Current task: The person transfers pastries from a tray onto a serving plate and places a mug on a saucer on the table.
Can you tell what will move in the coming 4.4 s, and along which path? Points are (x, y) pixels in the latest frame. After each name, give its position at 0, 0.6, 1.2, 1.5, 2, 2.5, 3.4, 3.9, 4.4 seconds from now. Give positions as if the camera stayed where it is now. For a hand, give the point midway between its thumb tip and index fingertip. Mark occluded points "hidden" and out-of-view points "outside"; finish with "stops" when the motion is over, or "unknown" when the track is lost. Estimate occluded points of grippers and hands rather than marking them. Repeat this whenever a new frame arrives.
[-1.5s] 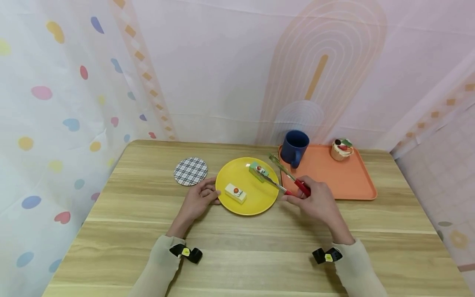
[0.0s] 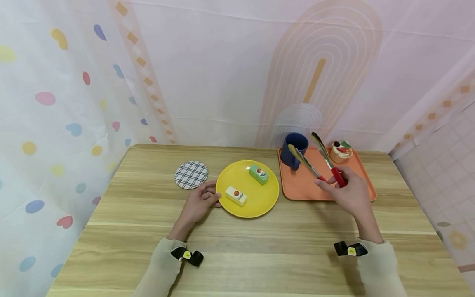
red-handled metal tongs: (327, 174) (338, 173) (349, 174) (353, 175) (358, 176) (357, 177) (353, 174) stops
right hand: (312, 176) (323, 175) (334, 173) (339, 175) (344, 177) (344, 179) (340, 177) stops

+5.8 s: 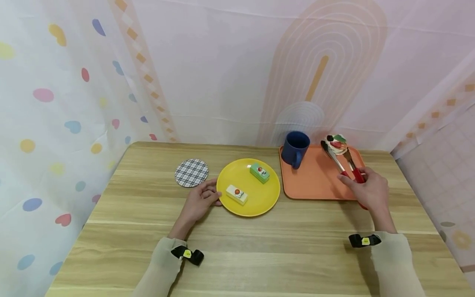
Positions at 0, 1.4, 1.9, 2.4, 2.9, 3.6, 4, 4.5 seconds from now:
red-handled metal tongs: (350, 172) (335, 170) (325, 173) (314, 176) (303, 179) (288, 186) (280, 189) (273, 194)
round fruit-topped pastry: (336, 145) (315, 142) (304, 144) (293, 148) (281, 153) (264, 162) (256, 166) (248, 172)
right hand: (335, 173) (319, 173) (310, 176) (300, 180) (289, 183) (273, 189) (266, 194) (259, 197)

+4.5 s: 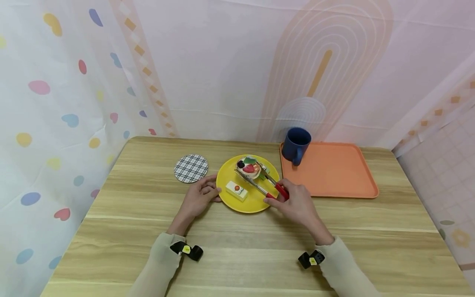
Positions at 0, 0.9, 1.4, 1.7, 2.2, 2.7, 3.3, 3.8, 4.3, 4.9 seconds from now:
red-handled metal tongs: (273, 191) (270, 194) (271, 194) (271, 194) (272, 193) (273, 192) (280, 188) (284, 187) (292, 186) (301, 185)
right hand: (259, 194) (256, 197) (257, 197) (257, 197) (258, 197) (259, 195) (265, 192) (269, 190) (276, 188) (286, 187)

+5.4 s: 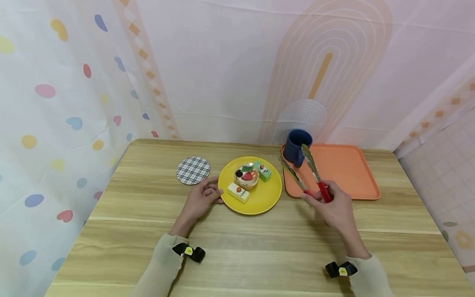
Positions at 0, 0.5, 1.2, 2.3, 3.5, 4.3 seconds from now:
red-handled metal tongs: (313, 188) (326, 190) (342, 194) (367, 201) (370, 211) (371, 212)
right hand: (298, 189) (311, 191) (326, 193) (351, 201) (357, 211) (359, 205)

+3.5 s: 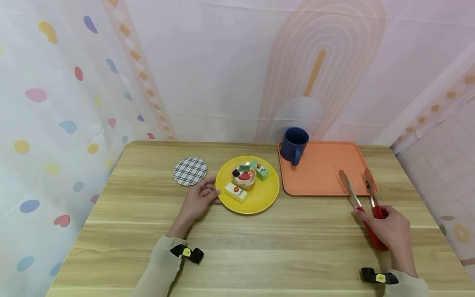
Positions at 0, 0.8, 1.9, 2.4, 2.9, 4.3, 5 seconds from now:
right hand: (355, 208) (356, 202) (343, 188) (331, 183) (320, 178) (304, 166) (297, 160)

